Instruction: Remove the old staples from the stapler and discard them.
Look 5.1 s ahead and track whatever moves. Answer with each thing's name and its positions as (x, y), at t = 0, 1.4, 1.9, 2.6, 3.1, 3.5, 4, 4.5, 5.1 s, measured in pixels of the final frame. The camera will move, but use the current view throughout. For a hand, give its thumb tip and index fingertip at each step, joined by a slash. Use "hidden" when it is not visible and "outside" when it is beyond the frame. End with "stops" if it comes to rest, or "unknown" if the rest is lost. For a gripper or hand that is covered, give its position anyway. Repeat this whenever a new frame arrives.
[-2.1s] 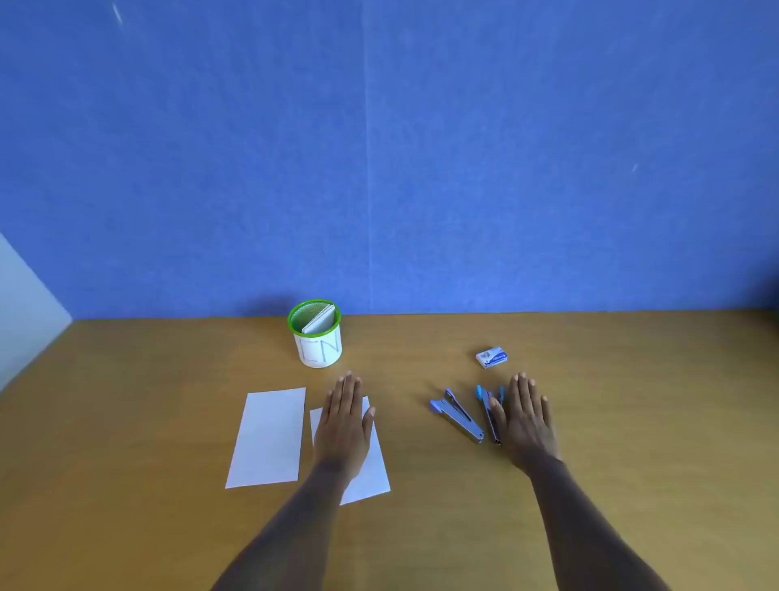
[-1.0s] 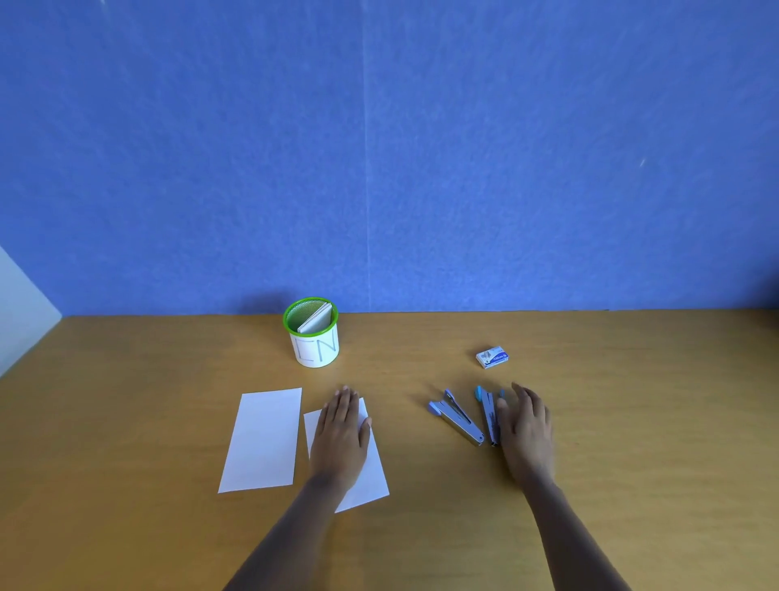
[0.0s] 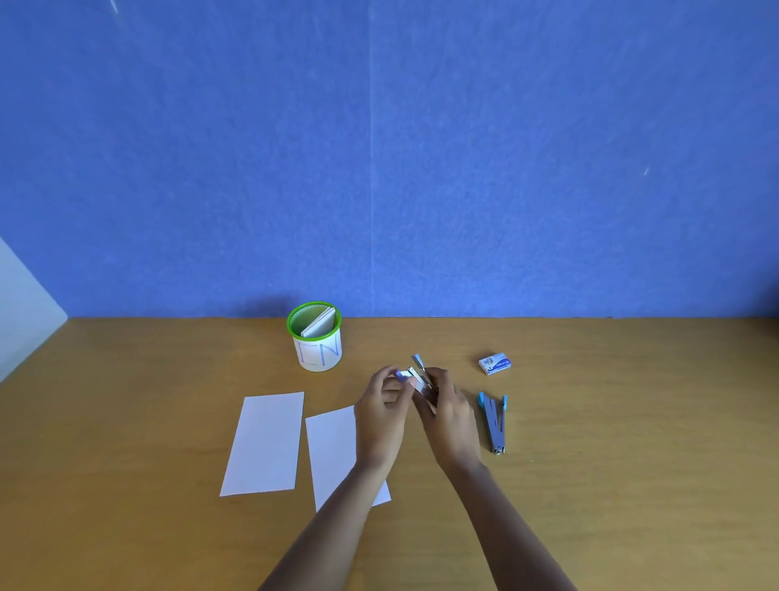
light blue metal stapler: (417, 380) (421, 358) (447, 366) (410, 392) (413, 390) (407, 392) (401, 392) (406, 384) (405, 368)
left hand: (409, 379)/(402, 369) (418, 365)/(420, 357) (407, 386)/(407, 374) (412, 362)/(426, 374) (419, 361)/(430, 373) (414, 359)/(422, 371) (406, 358)/(417, 368) (413, 357)/(423, 361) (418, 360)/(417, 363)
right hand: (414, 389)/(424, 375) (441, 348)/(422, 354) (479, 334)/(466, 330) (420, 338)/(418, 331) (427, 334)/(424, 333) (417, 343)/(415, 338) (413, 358)/(417, 359) (427, 355)/(422, 355) (409, 377)/(400, 369)

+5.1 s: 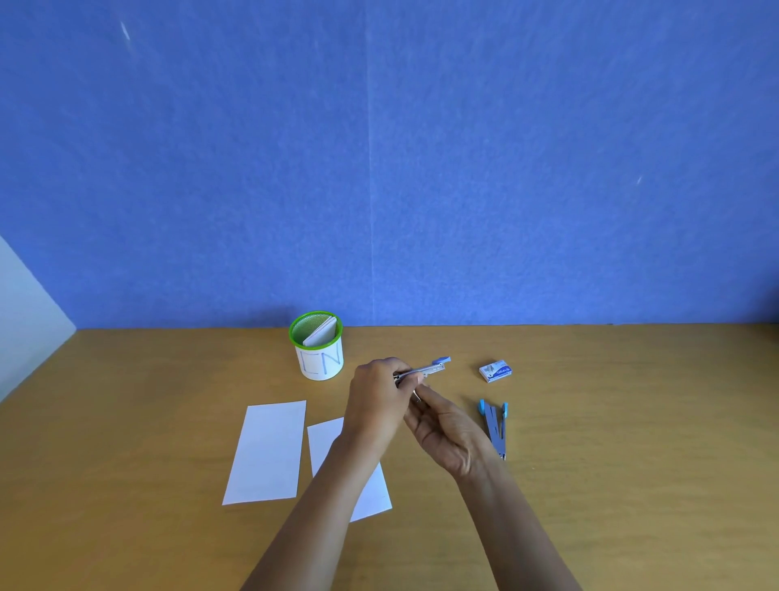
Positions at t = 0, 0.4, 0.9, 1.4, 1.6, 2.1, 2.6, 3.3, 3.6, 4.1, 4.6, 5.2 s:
light blue metal stapler: (404, 375) (411, 379) (416, 388) (395, 388) (399, 388) (402, 391) (398, 394) (397, 397) (399, 398) (393, 394) (379, 403) (366, 413)
thin strip of old staples: hidden hidden hidden hidden hidden hidden hidden hidden (416, 356) (442, 360) (421, 370) (361, 325)
left hand: (417, 367)/(416, 370) (413, 370)/(409, 375) (405, 373)/(394, 379) (404, 357)/(412, 371) (406, 356)/(417, 367) (412, 359)/(424, 368) (404, 359)/(412, 382) (401, 364)/(417, 391) (406, 364)/(422, 382) (400, 396)/(393, 387) (390, 399)/(391, 392) (383, 404)/(386, 398)
right hand: (408, 384)/(399, 376) (405, 392)/(399, 382) (397, 399)/(394, 388) (421, 362)/(421, 367) (416, 360)/(418, 366) (427, 353)/(422, 351) (410, 377)/(408, 361) (421, 364)/(415, 352) (426, 361)/(417, 348) (440, 374)/(429, 355) (422, 374)/(410, 364) (368, 329)/(361, 324)

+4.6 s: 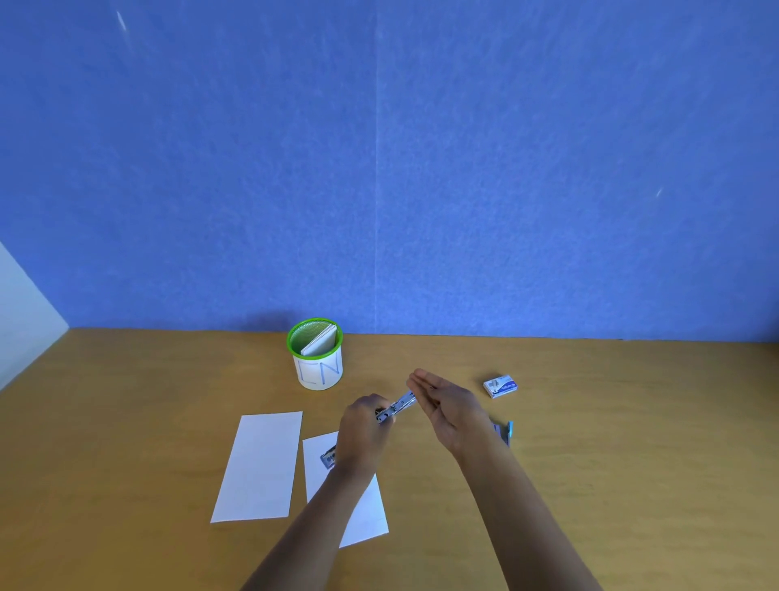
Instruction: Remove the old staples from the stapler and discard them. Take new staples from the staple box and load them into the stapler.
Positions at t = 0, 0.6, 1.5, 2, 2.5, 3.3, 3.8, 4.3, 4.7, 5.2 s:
light blue metal stapler: (379, 418) (365, 428) (362, 426) (371, 420) stops
small blue and white staple box: (500, 386) (500, 386) (500, 386) (495, 384) (468, 364) (403, 384) (405, 383) (403, 391) (402, 389) (397, 389)
thin strip of old staples: (424, 385) (362, 336) hidden hidden hidden hidden hidden hidden hidden hidden
left hand: (390, 414)/(392, 406) (382, 418)/(385, 412) (385, 413)/(383, 408) (384, 407)/(387, 402) (390, 398)/(394, 394) (399, 366)/(404, 364) (399, 369)/(403, 359) (422, 395)/(424, 373) (423, 397)/(415, 370) (418, 394)/(411, 370)
right hand: (425, 390)/(412, 378) (369, 340)/(362, 335) (368, 303)/(373, 312) (485, 382)/(499, 367) (454, 373)/(471, 349) (398, 407)/(413, 363) (387, 414)/(421, 362) (435, 376)/(417, 365) (446, 373)/(429, 359) (418, 384)/(420, 382)

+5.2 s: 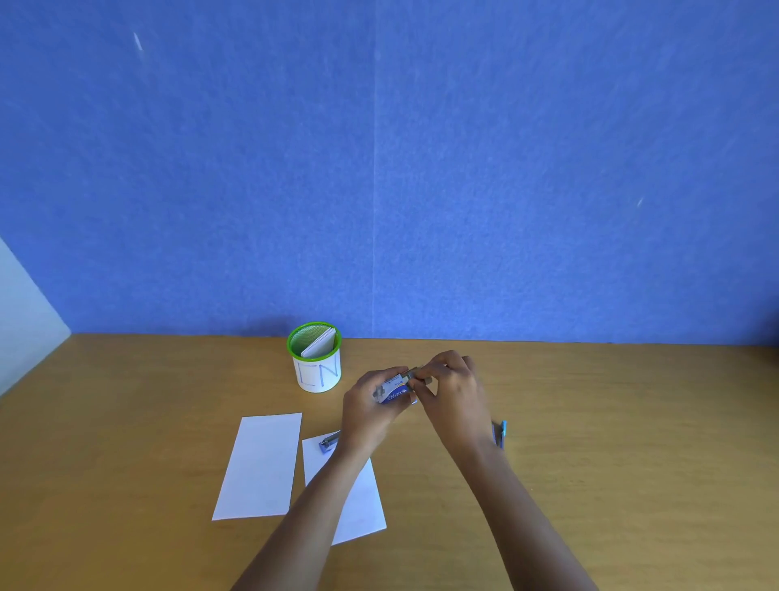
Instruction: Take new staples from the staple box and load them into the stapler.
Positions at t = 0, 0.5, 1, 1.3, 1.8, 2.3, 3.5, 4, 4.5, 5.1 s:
light blue metal stapler: (366, 424) (366, 424) (366, 424) (366, 424) (366, 424) (366, 424) (366, 424) (366, 424) (370, 420) (380, 405)
small blue and white staple box: (394, 388) (392, 389) (392, 388) (392, 389) (395, 387) (393, 390) (457, 369) (498, 385) stops
short strip of new staples: hidden (412, 376) (422, 360) (420, 360) hidden hidden hidden hidden hidden hidden
left hand: (415, 392)/(408, 370) (411, 395)/(406, 372) (410, 392)/(402, 369) (413, 393)/(406, 369) (410, 394)/(402, 370) (416, 392)/(409, 368) (391, 412)/(395, 380) (381, 423)/(390, 396) (384, 426)/(382, 402) (386, 410)/(388, 396)
right hand: (415, 383)/(417, 381) (417, 377)/(418, 376) (427, 360)/(415, 351) (426, 360)/(416, 347) (445, 354)/(435, 362) (411, 380)/(409, 385) (466, 370)/(469, 373) (513, 382)/(517, 387) (515, 384)/(510, 378) (437, 377)/(433, 377)

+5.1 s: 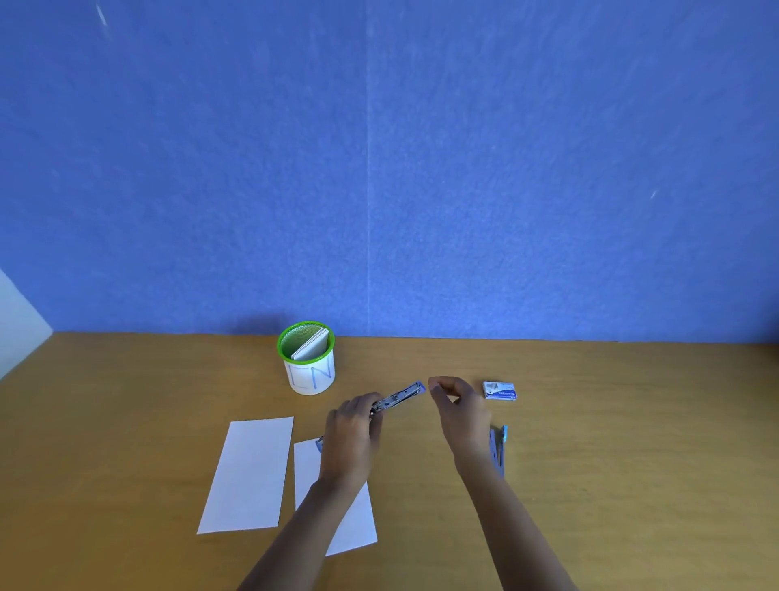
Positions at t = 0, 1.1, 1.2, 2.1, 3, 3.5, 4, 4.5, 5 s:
short strip of new staples: hidden hidden hidden (423, 378) (424, 377) (422, 380) (419, 385) (413, 389) (408, 391)
left hand: (380, 415)/(383, 400) (392, 397)/(394, 387) (388, 395)/(393, 388) (388, 395)/(390, 385) (391, 397)/(393, 386) (391, 400)/(394, 388) (395, 403)/(397, 390) stops
right hand: (435, 382)/(430, 381) (409, 385)/(406, 385) (400, 386)/(397, 386) (429, 385)/(424, 372) (430, 371)/(423, 372) (424, 377)/(420, 369) (428, 384)/(420, 378) (422, 384)/(417, 379) (415, 389)/(409, 382)

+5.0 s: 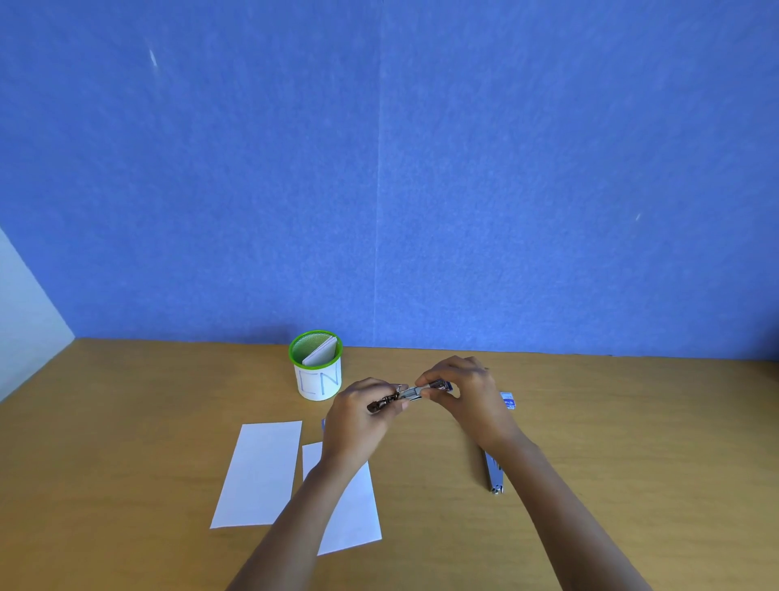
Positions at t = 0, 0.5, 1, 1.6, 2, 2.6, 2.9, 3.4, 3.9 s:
light blue metal stapler: (385, 401) (383, 399) (378, 406) (377, 394) (378, 393) (394, 397) (406, 402) (425, 388) (421, 388)
left hand: (405, 403)/(406, 395) (403, 396)/(404, 391) (386, 390)/(388, 390) (395, 399)/(397, 383) (395, 395)/(397, 381) (408, 393)/(407, 377) (393, 385)/(400, 405) (419, 397)/(412, 388) (410, 401)/(412, 402)
right hand: (420, 391)/(414, 384) (419, 391)/(406, 380) (411, 399)/(408, 398) (420, 383)/(419, 383) (414, 392)/(409, 380) (420, 379)/(429, 377) (428, 378)/(446, 366) (429, 396)/(430, 373) (422, 377)/(415, 372)

